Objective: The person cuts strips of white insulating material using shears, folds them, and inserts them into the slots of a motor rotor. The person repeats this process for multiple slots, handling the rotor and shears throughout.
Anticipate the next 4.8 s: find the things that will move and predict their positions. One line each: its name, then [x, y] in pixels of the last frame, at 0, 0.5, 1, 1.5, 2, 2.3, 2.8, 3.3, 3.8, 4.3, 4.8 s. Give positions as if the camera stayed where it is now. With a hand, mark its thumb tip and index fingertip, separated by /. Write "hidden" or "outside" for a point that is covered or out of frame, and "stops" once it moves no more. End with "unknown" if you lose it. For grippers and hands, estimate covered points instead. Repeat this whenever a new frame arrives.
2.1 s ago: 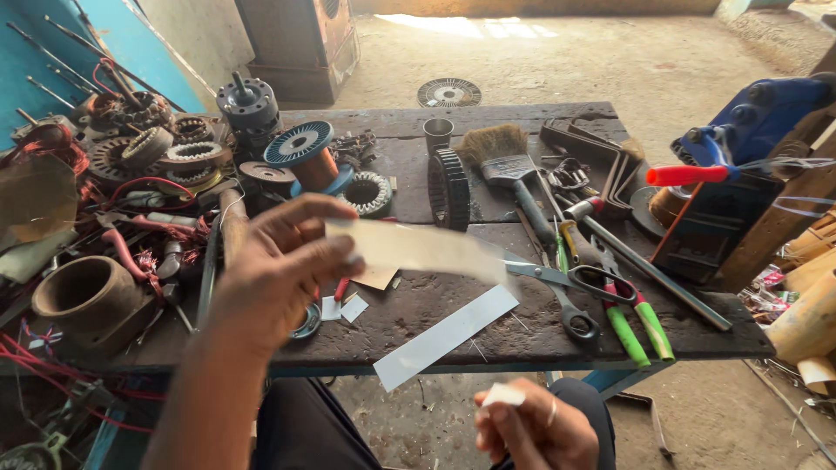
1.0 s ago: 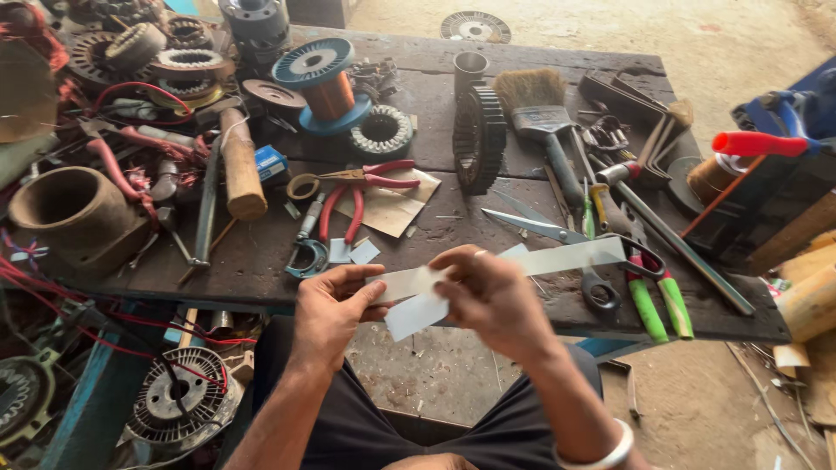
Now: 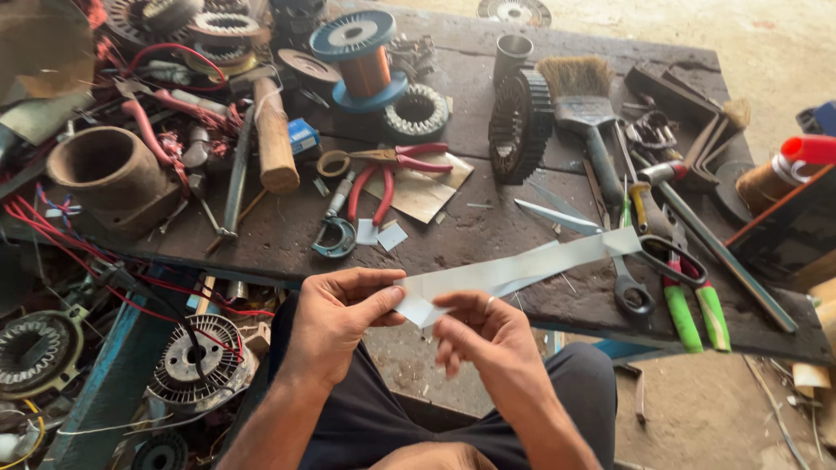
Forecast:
small white insulation template piece: [418, 309] [418, 302] [428, 301] [429, 300] [432, 301] [435, 302] [435, 302] [428, 304] stops
left hand: [397, 291]/[401, 275] [402, 286]/[407, 277] [414, 304]/[417, 283] [418, 310]/[418, 282] [414, 303]/[420, 288] [417, 306]/[420, 291] [410, 305]/[419, 292] [407, 304]/[412, 295] stops
right hand: [446, 322]/[439, 305] [443, 302]/[439, 275] [449, 292]/[443, 276] [452, 296]/[446, 281] [452, 297]/[448, 280] [455, 297]/[450, 282] [456, 295]/[448, 283] [452, 296]/[443, 286] stops

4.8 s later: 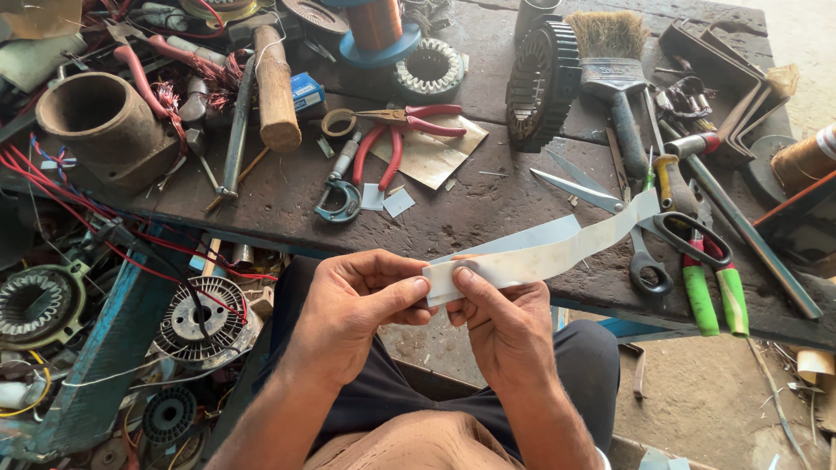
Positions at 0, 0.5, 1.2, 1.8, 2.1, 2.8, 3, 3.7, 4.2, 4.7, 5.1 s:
long white insulating strip: [547, 260] [545, 260] [515, 239] [503, 224] [507, 223] [514, 221] [514, 222] [514, 220] [544, 218] stops
small white insulation template piece: [441, 283] [438, 284] [403, 267] [397, 247] [405, 242] [412, 242] [412, 242] [412, 240] [411, 244] [446, 261] [437, 220]
small off-white insulation rectangle: hidden hidden hidden hidden hidden hidden hidden hidden [415, 243] [481, 264] [512, 263]
large black-handled shears: [624, 209] [624, 209] [646, 226] [530, 331] [489, 369] [449, 329] [450, 329] [447, 327] [467, 327] [570, 237] [605, 230]
left hand: [418, 282]/[425, 272] [424, 284]/[429, 270] [397, 259]/[394, 257] [391, 240]/[389, 234] [396, 238]/[394, 233] [404, 238]/[402, 231] [403, 237]/[401, 230] [402, 234]/[399, 230] [401, 238]/[399, 233] [432, 253]/[443, 245] [455, 227]/[455, 201]
right hand: [468, 276]/[457, 267] [465, 278]/[455, 267] [657, 275]/[666, 218] [721, 415]/[702, 410] [506, 452]/[484, 419] [439, 402]/[433, 350] [440, 402]/[433, 352] [435, 398]/[432, 354] [445, 380]/[444, 338] [507, 276]/[531, 242] [539, 275]/[561, 245]

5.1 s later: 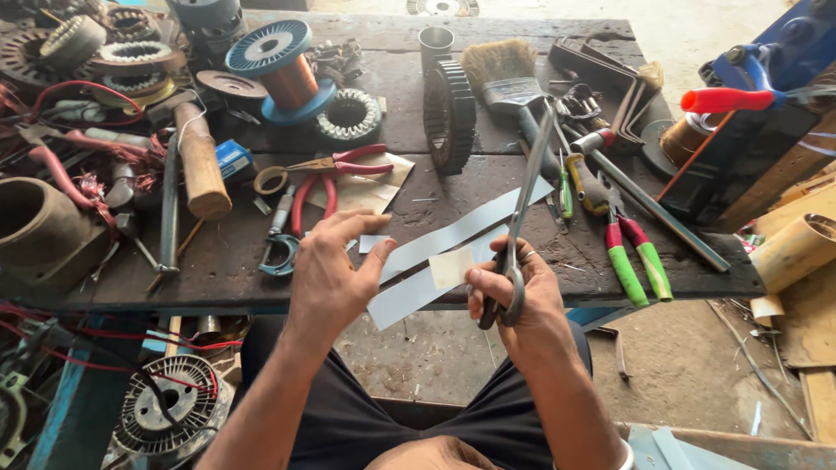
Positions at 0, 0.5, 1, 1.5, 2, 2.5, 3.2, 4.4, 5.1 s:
small off-white insulation rectangle: [452, 268] [424, 299] [396, 266] [394, 250] [399, 245] [406, 233] [408, 198] stops
large black-handled shears: [517, 222] [517, 278] [462, 344] [442, 342] [443, 335] [444, 314] [444, 287] [444, 281] [444, 279]
left hand: [393, 243]/[390, 220] [421, 298]/[426, 282] [392, 264]/[396, 243] [391, 248]/[391, 226] [396, 242]/[396, 222] [405, 229]/[404, 210] [408, 196]/[407, 173] stops
right hand: [476, 273]/[494, 243] [480, 297]/[491, 246] [454, 422]/[444, 368] [434, 431]/[430, 378] [434, 423]/[433, 375] [432, 394]/[435, 352] [427, 349]/[431, 322] [428, 341]/[430, 314] [426, 339]/[432, 313]

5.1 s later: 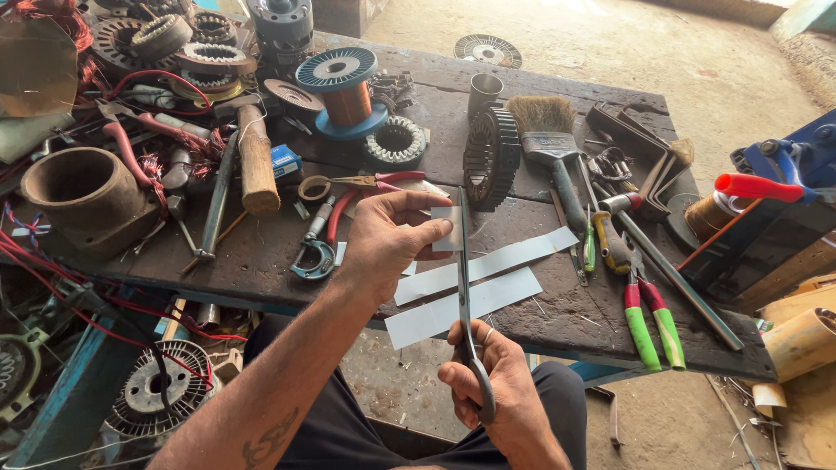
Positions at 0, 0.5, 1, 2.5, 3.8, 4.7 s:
small white insulation template piece: [410, 269] [410, 269] [410, 269] [410, 269] [410, 269] [392, 262]
small off-white insulation rectangle: [447, 228] [445, 232] [450, 237] [446, 238] [385, 249] [330, 292]
large black-handled shears: [465, 308] [493, 305] [478, 316] [459, 324] [519, 293] [528, 273]
left hand: [448, 225]/[449, 207] [439, 228]/[438, 204] [443, 238]/[445, 213] [444, 238]/[441, 218] [384, 252]/[385, 229] [319, 299]/[316, 279]
right hand: [443, 364]/[448, 340] [471, 361]/[466, 332] [458, 374]/[456, 346] [438, 383]/[446, 351] [496, 356]/[524, 304] [400, 264]/[401, 254]

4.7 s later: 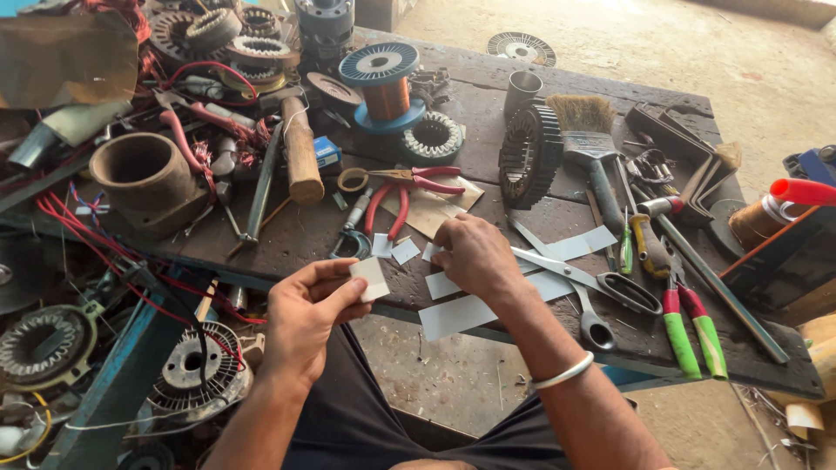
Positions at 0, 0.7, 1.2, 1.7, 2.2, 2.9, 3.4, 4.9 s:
small white insulation template piece: [431, 252] [425, 271] [433, 274] [437, 278] [442, 277] [441, 270] [441, 270] [464, 207]
small off-white insulation rectangle: [370, 278] [423, 271] [432, 275] [436, 279] [442, 278] [443, 271] [442, 271] [465, 209]
large black-handled shears: [572, 274] [572, 274] [572, 274] [572, 274] [572, 274] [574, 266] [575, 268] [484, 302]
left hand: [360, 284]/[357, 265] [412, 273]/[411, 260] [414, 273]/[417, 265] unknown
right hand: [436, 255]/[437, 246] [429, 266]/[435, 258] [438, 270]/[438, 265] [441, 276]/[443, 271] [450, 273]/[449, 267] [576, 305]/[585, 271] [594, 316]/[579, 264] [467, 362]/[465, 329]

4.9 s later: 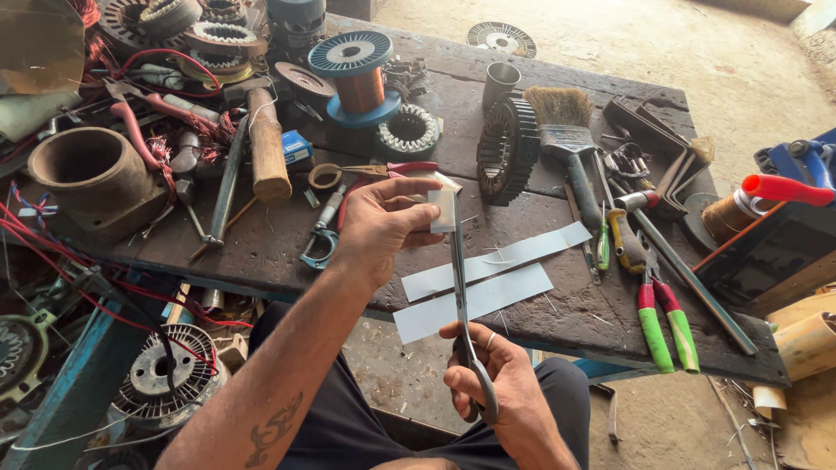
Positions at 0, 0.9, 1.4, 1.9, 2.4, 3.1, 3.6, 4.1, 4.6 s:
small white insulation template piece: [441, 210] [449, 222] [447, 224] [425, 233] [444, 254] stops
small off-white insulation rectangle: [443, 210] [450, 222] [447, 224] [429, 230] [404, 240] [428, 284] [473, 319] [476, 340] [476, 352]
large black-handled shears: [462, 311] [464, 307] [469, 308] [568, 303] [597, 293] [593, 271] stops
left hand: [435, 210]/[437, 187] [445, 222]/[447, 197] [442, 224]/[444, 201] [427, 228]/[426, 211] [403, 247]/[404, 223] [422, 292]/[427, 272] [449, 322]/[462, 307] [448, 336]/[459, 333] [450, 345]/[459, 342]
right hand: [445, 372]/[444, 334] [441, 359]/[445, 327] [446, 359]/[451, 328] [541, 351]/[541, 316] [563, 356]/[618, 301] [574, 303]/[594, 269] [483, 322]/[480, 305] [474, 342]/[472, 323] [467, 347]/[466, 335]

